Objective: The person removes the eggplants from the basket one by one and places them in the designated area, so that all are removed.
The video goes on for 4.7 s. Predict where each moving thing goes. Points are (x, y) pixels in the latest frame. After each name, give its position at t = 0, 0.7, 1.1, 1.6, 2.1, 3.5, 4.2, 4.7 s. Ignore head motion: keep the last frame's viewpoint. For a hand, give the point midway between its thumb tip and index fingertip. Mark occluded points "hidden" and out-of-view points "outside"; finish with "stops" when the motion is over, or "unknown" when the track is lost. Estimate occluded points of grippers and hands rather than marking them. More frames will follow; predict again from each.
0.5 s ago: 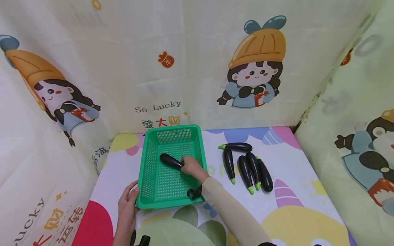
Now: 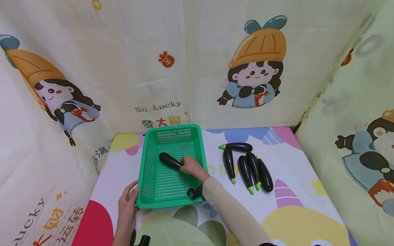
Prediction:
dark purple eggplant: (172, 161) (173, 164) (173, 165) (172, 165) (172, 165) (190, 143) (215, 139) (231, 140)
right hand: (179, 167) (181, 171) (174, 168) (168, 165) (167, 164) (191, 138) (216, 134) (233, 135)

